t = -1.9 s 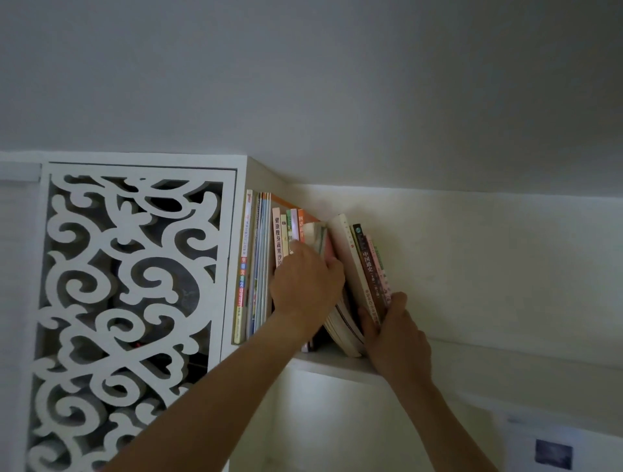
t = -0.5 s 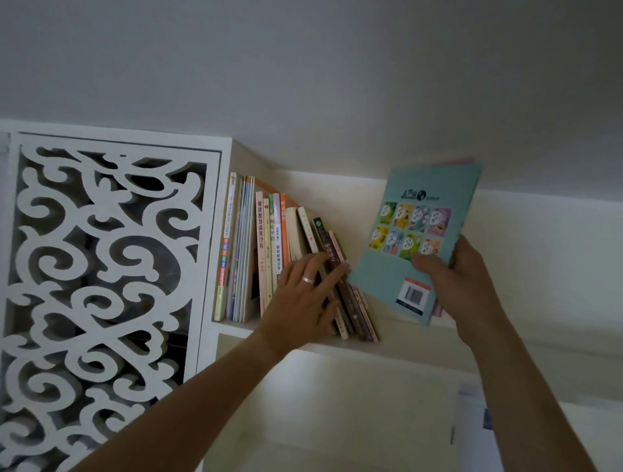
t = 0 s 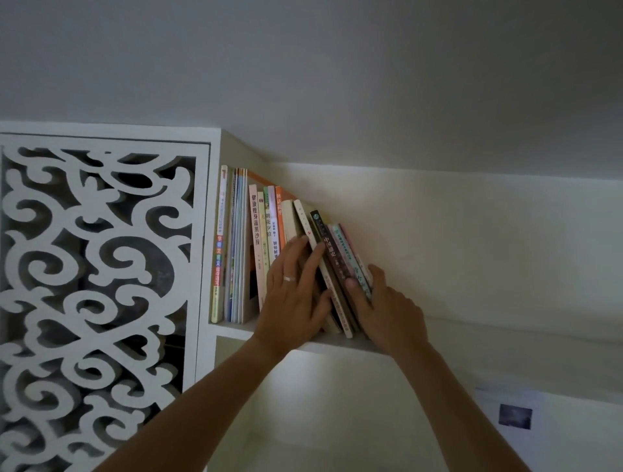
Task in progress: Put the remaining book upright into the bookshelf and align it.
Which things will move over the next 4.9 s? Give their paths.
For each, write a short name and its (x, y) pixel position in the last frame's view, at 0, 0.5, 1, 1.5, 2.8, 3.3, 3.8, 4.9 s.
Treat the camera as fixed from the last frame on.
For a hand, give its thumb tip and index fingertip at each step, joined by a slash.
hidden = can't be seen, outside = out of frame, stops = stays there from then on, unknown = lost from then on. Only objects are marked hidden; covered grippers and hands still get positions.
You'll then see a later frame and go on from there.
teal and pink thin books: (354, 268) (357, 266) (352, 253) (329, 251) (336, 256) (339, 249) stops
green and cream spine book: (292, 229) (292, 229) (292, 229) (268, 227) (281, 234) (270, 231) (286, 261) (284, 240)
bunch of brown and cream books: (331, 271) (330, 269) (331, 254) (312, 253) (319, 257) stops
left hand: (330, 287)/(319, 246) (320, 277)/(295, 242) (300, 274)/(273, 234) (289, 267)/(275, 231) (291, 282)/(275, 231) (283, 282)/(273, 269) (304, 290)/(289, 263) (300, 224)/(287, 225)
right hand: (348, 280)/(366, 267) (328, 297)/(370, 250) (322, 291)/(357, 249) (284, 305)/(330, 240) (287, 310)/(341, 241) (286, 310)/(342, 241) (295, 302)/(337, 242) (289, 305)/(342, 242)

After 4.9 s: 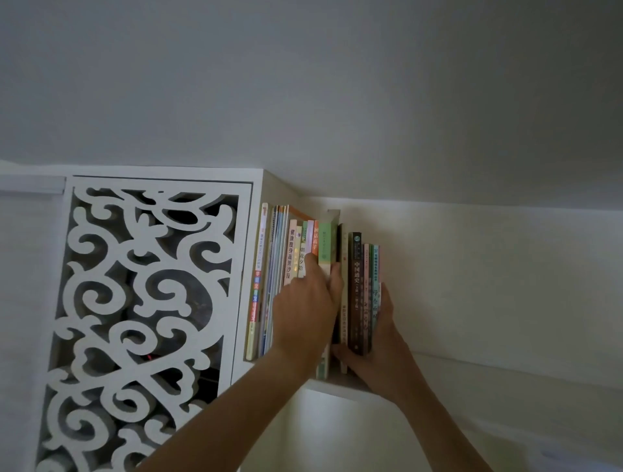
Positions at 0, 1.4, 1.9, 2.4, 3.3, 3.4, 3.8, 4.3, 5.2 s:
teal and pink thin books: (376, 290) (364, 302) (363, 301) (364, 302) (360, 301) (360, 301) (360, 302) (370, 294) (406, 294)
green and cream spine book: (326, 282) (322, 265) (318, 254) stops
pale yellow paperback: (296, 255) (296, 255) (296, 255) (278, 250) (262, 282) (270, 282) (310, 280) (322, 258) (371, 275)
bunch of brown and cream books: (355, 294) (338, 293) (338, 299) (338, 300) (335, 296) (336, 296) (349, 313) (351, 278) (342, 255)
left hand: (339, 263)/(324, 263) (339, 293)/(318, 260) (303, 251)/(290, 220) (311, 240)/(298, 227) (288, 319)/(277, 276) (291, 329)/(280, 278) (322, 314)/(313, 268) (320, 288)/(309, 248) (364, 292)/(343, 272)
right hand: (325, 346)/(379, 279) (342, 332)/(372, 284) (333, 338)/(362, 282) (334, 336)/(361, 281) (332, 337)/(363, 281) (333, 336)/(363, 284) (334, 333)/(357, 281) (340, 334)/(372, 285) (371, 325)/(407, 308)

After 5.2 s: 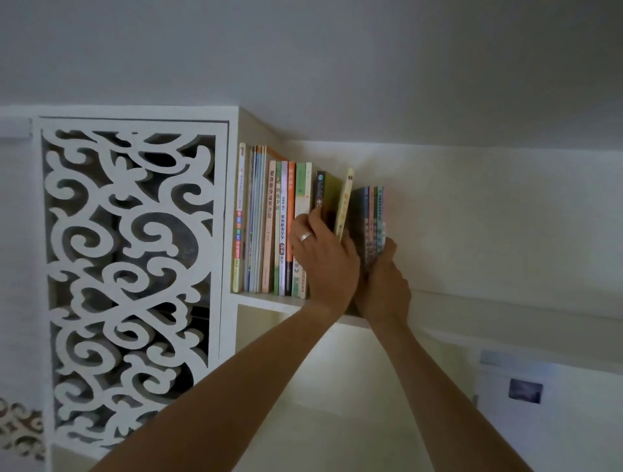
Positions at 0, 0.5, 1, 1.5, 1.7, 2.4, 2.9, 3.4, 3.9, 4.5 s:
teal and pink thin books: (380, 232) (345, 235) (358, 233) (365, 230) (363, 231) (350, 232) (348, 214) (339, 204) (344, 235) (342, 238)
pale yellow paperback: (344, 209) (322, 218) (339, 232) (347, 229) (346, 229) (331, 226) (325, 207) (317, 181) (311, 217) (311, 217)
bunch of brown and cream books: (320, 195) (311, 196) (326, 227) (339, 229) (337, 227) (323, 224) (335, 203) (309, 184) (315, 213) (310, 221)
thin green and white booklet: hidden hidden (309, 203) (309, 203) (309, 203) (312, 225) (310, 187) (381, 269) (384, 226) (348, 239)
left hand: (341, 229)/(321, 212) (323, 235)/(310, 203) (321, 237)/(319, 211) (324, 246)/(307, 213) (325, 247)/(310, 221) (331, 258)/(313, 241) (336, 214)/(323, 208) (328, 205)/(344, 226) (338, 293)/(350, 263) (325, 280)/(333, 250)
right hand: (347, 259)/(381, 244) (318, 265)/(345, 225) (327, 263)/(357, 230) (324, 268)/(361, 237) (324, 271)/(358, 240) (329, 269)/(354, 226) (332, 279)/(347, 238) (332, 275)/(336, 276) (373, 256)/(371, 265) (339, 251)/(337, 284)

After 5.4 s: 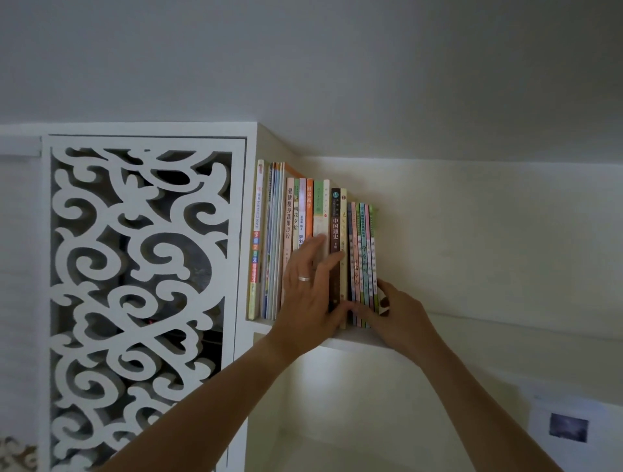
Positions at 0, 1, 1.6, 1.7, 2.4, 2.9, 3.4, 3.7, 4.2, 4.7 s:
thin green and white booklet: (374, 263) (375, 250) (371, 253) (372, 253) (372, 258) (371, 258) (370, 258) (369, 258) (370, 260) (372, 262)
left hand: (354, 294)/(338, 253) (319, 286)/(313, 248) (329, 291)/(297, 245) (327, 299)/(302, 249) (311, 299)/(287, 248) (312, 296)/(286, 250) (307, 301)/(285, 257) (307, 301)/(284, 257) (306, 300)/(285, 259) (300, 303)/(284, 259)
right hand: (348, 298)/(363, 279) (314, 307)/(385, 253) (315, 309)/(373, 248) (313, 314)/(373, 250) (333, 302)/(367, 261) (342, 315)/(358, 263) (354, 306)/(367, 261) (334, 305)/(359, 258) (328, 324)/(369, 263) (328, 324)/(374, 263)

